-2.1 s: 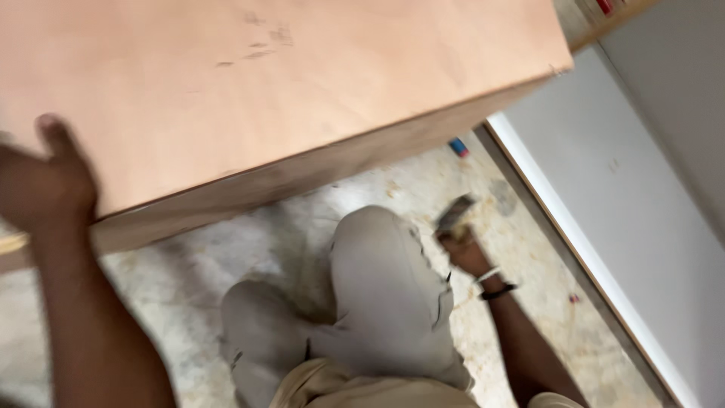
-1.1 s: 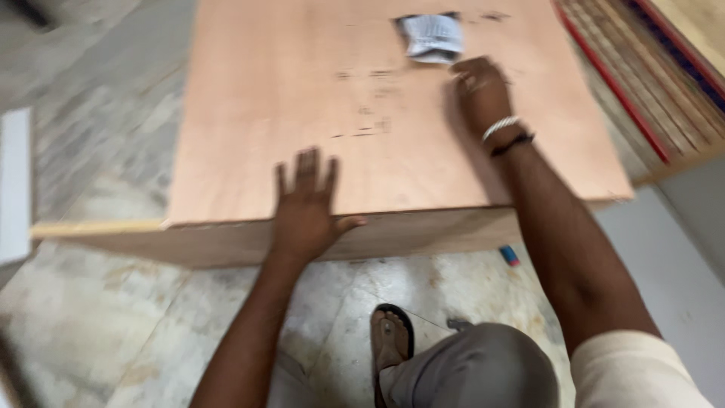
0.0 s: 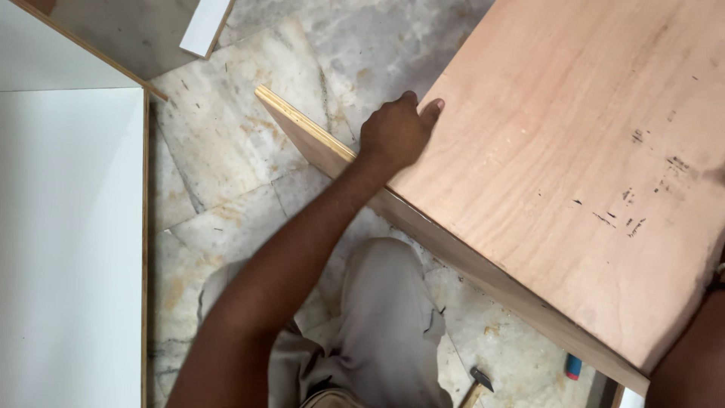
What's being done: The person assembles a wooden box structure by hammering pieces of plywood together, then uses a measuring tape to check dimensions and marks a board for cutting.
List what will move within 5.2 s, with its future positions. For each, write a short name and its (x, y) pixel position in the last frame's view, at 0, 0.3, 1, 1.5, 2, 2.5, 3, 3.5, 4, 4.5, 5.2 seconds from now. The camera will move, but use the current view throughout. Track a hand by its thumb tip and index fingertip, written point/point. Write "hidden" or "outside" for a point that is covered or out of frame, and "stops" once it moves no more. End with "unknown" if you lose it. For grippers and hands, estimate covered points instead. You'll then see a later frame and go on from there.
wooden-handled hammer: (471, 397) (471, 397) (471, 397) (471, 397) (471, 397) (471, 397) (471, 397) (473, 404) outside (524, 341) (482, 279)
small metal nail: hidden hidden hidden outside (658, 217) (507, 181) (489, 179) (432, 208) stops
left hand: (445, 104)/(412, 116) (443, 106)/(418, 120) (437, 109)/(415, 116) (461, 123)/(439, 132) (463, 127)/(440, 132) (504, 194)/(502, 181) (490, 172)/(491, 172) (431, 209)/(433, 206) (431, 215)/(428, 212) stops

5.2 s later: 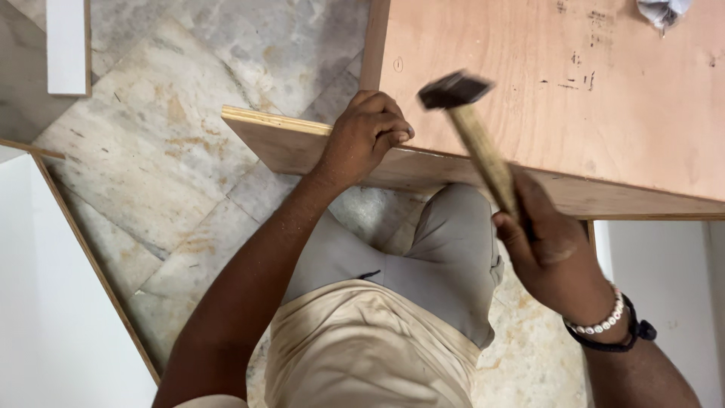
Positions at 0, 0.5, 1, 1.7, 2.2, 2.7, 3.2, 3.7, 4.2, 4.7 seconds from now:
wooden-handled hammer: (485, 159) (468, 176) (511, 176) (497, 149) (481, 172) (535, 144) (565, 133) (473, 169) (626, 136) (465, 179)
left hand: (411, 139)/(403, 135) (408, 140)/(403, 135) (410, 48)/(372, 50) (398, 30)/(388, 51) (393, 45)/(389, 58) (397, 42)/(390, 57) (399, 35)/(392, 53) (402, 29)/(381, 36) (408, 29)/(387, 41) (391, 41)/(375, 43)
right hand: (489, 224)/(496, 173) (486, 228)/(487, 180) (500, 213)/(494, 187) (489, 185)/(481, 167) (487, 223)/(480, 192) (523, 218)/(527, 188) (526, 196)/(540, 169) (504, 218)/(508, 197) (524, 205)/(532, 196) (473, 243)/(483, 228)

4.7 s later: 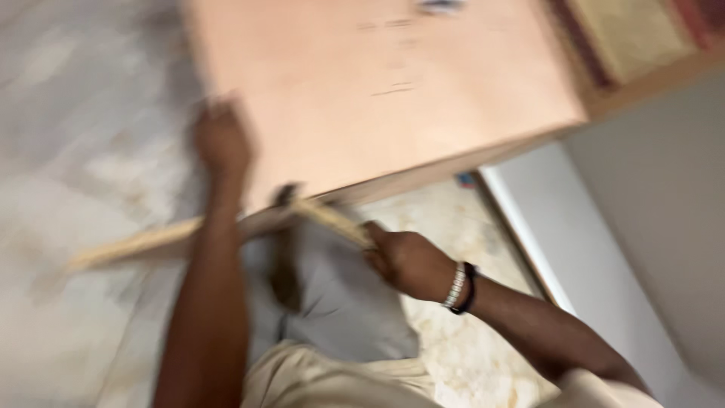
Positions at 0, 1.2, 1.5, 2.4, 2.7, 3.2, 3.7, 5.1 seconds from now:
wooden-handled hammer: (334, 221) (375, 264) (364, 247) (330, 250) (364, 221) (352, 237) (402, 221) (543, 232)
left hand: (230, 103)/(216, 108) (284, 210)/(261, 172) (281, 216)/(240, 168) (269, 223)/(238, 166) (271, 224)/(238, 169) (270, 225)/(242, 188) (278, 239)/(241, 189) (388, 178)/(379, 182)
right hand: (368, 269)/(369, 254) (392, 308)/(384, 294) (379, 289)/(374, 255) (354, 272)/(358, 251) (362, 266)/(367, 242) (372, 267)/(378, 247) (415, 261)/(425, 259) (548, 225)/(521, 221)

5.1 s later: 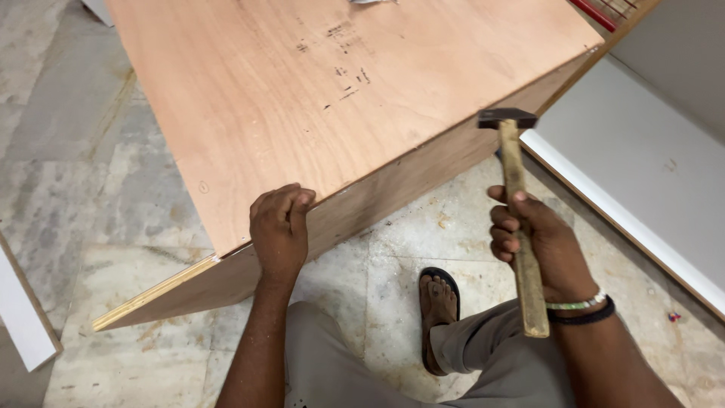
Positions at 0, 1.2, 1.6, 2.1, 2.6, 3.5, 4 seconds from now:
wooden-handled hammer: (517, 204) (553, 111) (497, 13) (503, 11) (505, 18) (532, 89) (511, 128)
left hand: (311, 193)/(311, 198) (425, 161)/(378, 109) (411, 132)/(379, 100) (417, 23)/(400, 24) (412, 22)/(402, 30) (408, 133)/(406, 130) (411, 136)/(411, 136)
right hand: (516, 196)/(489, 197) (538, 134)/(537, 121) (505, 36)/(506, 13) (505, 30)/outside (508, 30)/(505, 3) (542, 118)/(523, 109) (546, 155)/(513, 135)

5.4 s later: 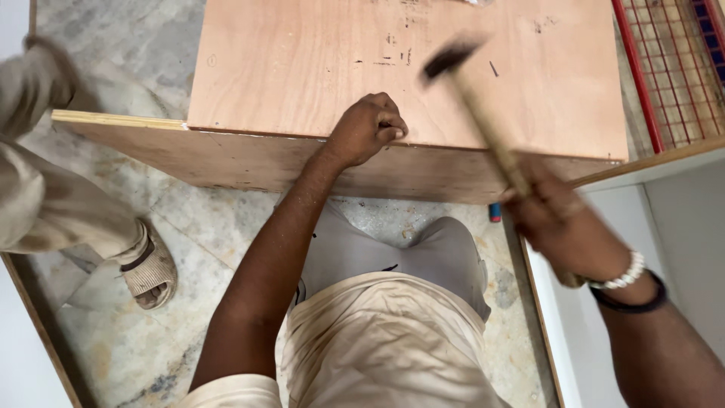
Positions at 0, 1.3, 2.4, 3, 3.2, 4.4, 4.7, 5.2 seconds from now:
wooden-handled hammer: (493, 138) (640, 135) (476, 156) (461, 169) (520, 158) (660, 86) (633, 102) (602, 130)
small metal nail: (494, 68) (494, 68) (494, 68) (494, 68) (494, 68) hidden hidden (453, 120)
left hand: (398, 136)/(396, 132) (379, 163)/(371, 87) (381, 161)/(371, 86) (386, 164)/(375, 86) (418, 169)/(396, 93) (497, 102)/(494, 99) (485, 107)/(483, 103) (455, 118)/(458, 109)
right hand: (509, 204)/(498, 170) (554, 189)/(552, 171) (480, 200)/(491, 192) (481, 199)/(493, 186) (518, 197)/(519, 201) (640, 100)/(639, 98) (612, 109)/(625, 119) (587, 137)/(603, 142)

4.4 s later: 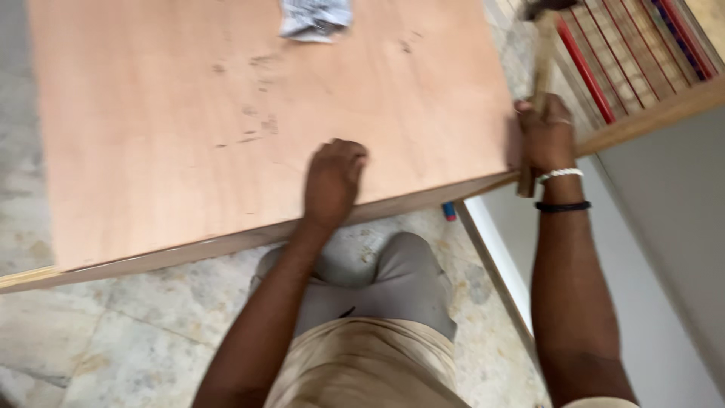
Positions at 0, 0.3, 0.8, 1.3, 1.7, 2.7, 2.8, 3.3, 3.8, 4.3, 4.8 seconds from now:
wooden-handled hammer: (540, 85) (525, 99) (498, 140) (482, 250) (491, 288) (486, 263) (488, 262) (473, 260) (466, 250) (577, 250) (446, 270)
small metal nail: hidden hidden (325, 191) (394, 214) (410, 202) (409, 211) (408, 211) (410, 212) (407, 211) (404, 212) hidden
left hand: (366, 158)/(361, 156) (355, 166)/(352, 163) (320, 194)/(323, 181) (385, 215)/(394, 210) (410, 207)/(410, 201) (407, 213)/(405, 211) (407, 213)/(405, 210) (406, 214)/(404, 210) (403, 214)/(401, 210) (400, 233)/(379, 159) (398, 229)/(380, 162)
right hand: (525, 104)/(524, 101) (507, 112)/(524, 117) (485, 152)/(503, 151) (477, 281)/(470, 276) (488, 324)/(478, 309) (487, 321)/(488, 297) (489, 318)/(491, 290) (489, 307)/(490, 275) (483, 310)/(478, 280) (511, 307)/(516, 282) (484, 292)/(483, 275)

